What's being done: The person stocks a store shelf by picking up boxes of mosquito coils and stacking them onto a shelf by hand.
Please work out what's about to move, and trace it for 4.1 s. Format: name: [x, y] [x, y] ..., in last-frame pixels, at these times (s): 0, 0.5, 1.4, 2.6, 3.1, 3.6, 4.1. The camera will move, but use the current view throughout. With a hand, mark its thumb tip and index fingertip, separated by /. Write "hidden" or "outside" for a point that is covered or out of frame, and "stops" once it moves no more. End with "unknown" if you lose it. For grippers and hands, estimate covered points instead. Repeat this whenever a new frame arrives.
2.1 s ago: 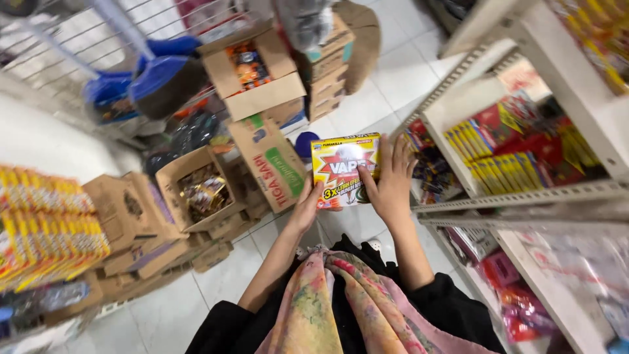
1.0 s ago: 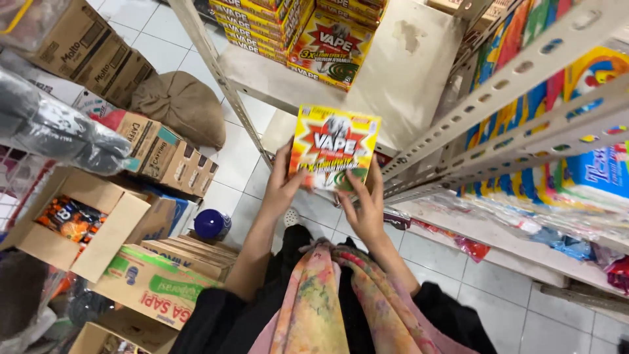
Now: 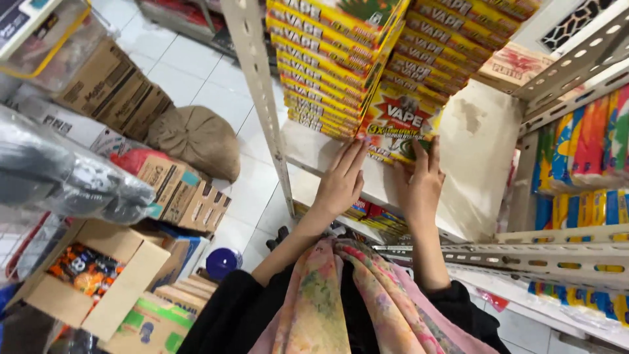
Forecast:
yellow VAPE mosquito coil box: [401, 122] [395, 145] stops
left hand: [360, 172]/[365, 143] [346, 255]/[349, 233] outside outside outside outside outside
right hand: [398, 164]/[416, 140] [389, 245]/[391, 240] outside outside outside outside outside

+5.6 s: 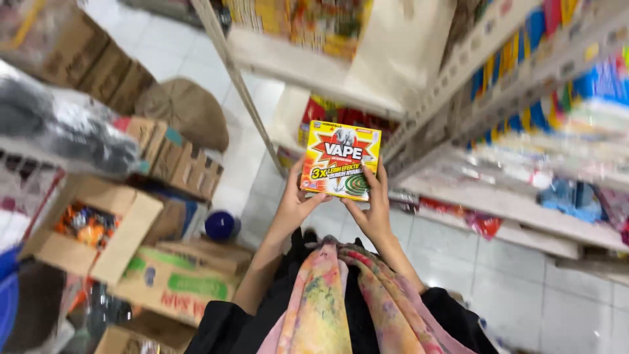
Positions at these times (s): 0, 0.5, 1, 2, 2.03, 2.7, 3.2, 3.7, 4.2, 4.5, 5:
yellow VAPE mosquito coil box: [341, 160] [332, 7] [336, 8] [343, 11] [343, 10] [345, 18] stops
left hand: [323, 192]/[307, 154] [303, 39]/[286, 6] [311, 53]/[308, 21] [363, 59]/[337, 26] [364, 58]/[337, 25] [368, 68]/[355, 29] [371, 80]/[362, 45] [359, 118]/[351, 86] [335, 190]/[318, 165] [310, 252]/[289, 238] [264, 306]/[234, 305]
right hand: [342, 197]/[365, 164] [339, 39]/[363, 3] [354, 49]/[359, 21] [370, 61]/[379, 24] [371, 61]/[380, 24] [382, 59]/[388, 28] [378, 69]/[378, 31] [379, 80]/[370, 62] [322, 158]/[312, 147] [301, 217]/[286, 207] [267, 270]/[245, 261]

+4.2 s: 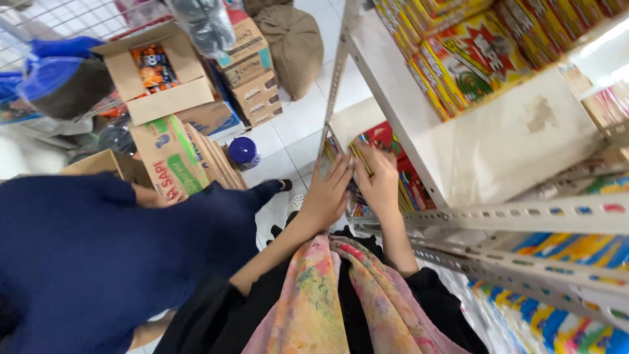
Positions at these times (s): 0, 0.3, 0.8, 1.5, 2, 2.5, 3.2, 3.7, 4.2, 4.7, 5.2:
yellow VAPE mosquito coil box: hidden hidden hidden outside outside outside outside outside outside [170, 277] [282, 216]
left hand: [345, 194]/[351, 162] [284, 221]/[279, 196] [218, 226]/[198, 205] [98, 272]/[79, 259] [75, 288]/[59, 284] [12, 297]/outside outside outside [51, 238]/[57, 217] [180, 257]/[197, 237] [270, 201]/[288, 182]
right hand: [358, 159]/[358, 144] [301, 189]/[297, 171] [242, 203]/[233, 182] [130, 237]/[116, 217] [70, 246]/[47, 238] outside outside outside [61, 223]/[73, 186] [223, 287]/[255, 274] [271, 234]/[306, 224]

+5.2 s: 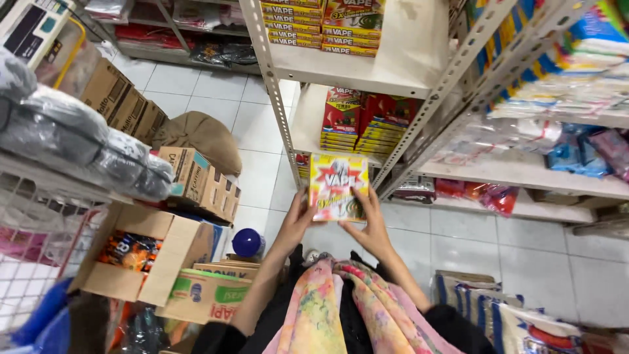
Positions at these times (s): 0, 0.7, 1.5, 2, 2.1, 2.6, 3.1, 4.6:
yellow VAPE mosquito coil box: [339, 188] [340, 10] outside stops
left hand: [314, 208]/[309, 187] [316, 57]/[309, 24] [329, 77]/[311, 46] [291, 259]/[264, 256] [290, 297]/[263, 299] outside outside outside
right hand: [340, 223]/[354, 188] [341, 61]/[358, 30] [354, 31]/[371, 1] [296, 198]/[283, 184] [285, 239]/[273, 231] outside outside outside

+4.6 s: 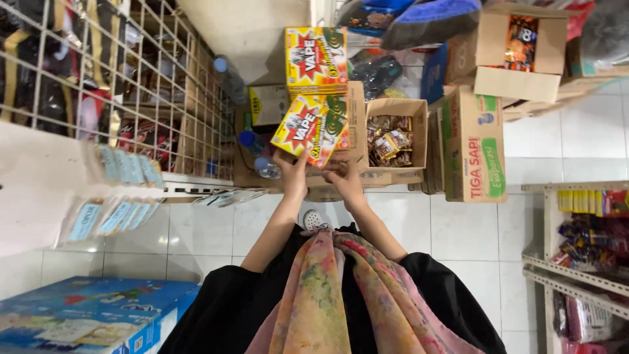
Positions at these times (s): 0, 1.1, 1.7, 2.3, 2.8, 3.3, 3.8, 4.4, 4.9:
yellow VAPE mosquito coil box: [309, 130] [524, 264] outside outside outside outside outside hidden hidden
left hand: [305, 150]/[285, 145] [474, 232]/[484, 215] [579, 287]/[593, 276] outside outside outside outside outside [514, 342]/[495, 317]
right hand: [330, 172]/[335, 159] [486, 260]/[533, 258] outside outside outside outside outside outside [561, 332]/[561, 315]

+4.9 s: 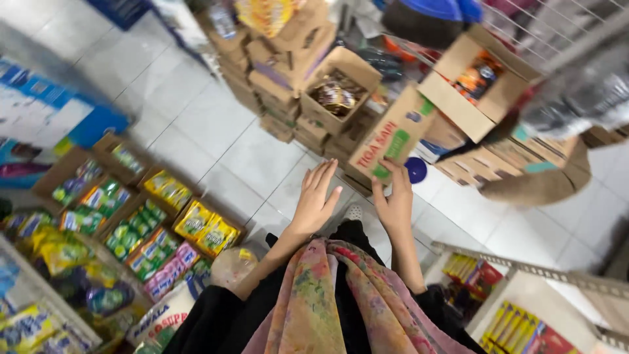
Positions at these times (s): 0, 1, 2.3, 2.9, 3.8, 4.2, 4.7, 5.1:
yellow VAPE mosquito coil box: outside outside outside outside [347, 230] [433, 255] [553, 294] outside
left hand: [339, 189]/[334, 162] [251, 99]/[241, 80] [236, 7]/[237, 1] [284, 73]/[299, 54] [334, 208]/[350, 210] [397, 222]/[412, 228] [448, 245]/[489, 250] [565, 288]/[608, 298]
right hand: [376, 177]/[381, 161] [274, 72]/[275, 57] [273, 26]/[283, 26] [261, 56]/[287, 33] [333, 237]/[358, 256] [370, 252]/[404, 287] [434, 259]/[470, 296] [550, 318]/outside

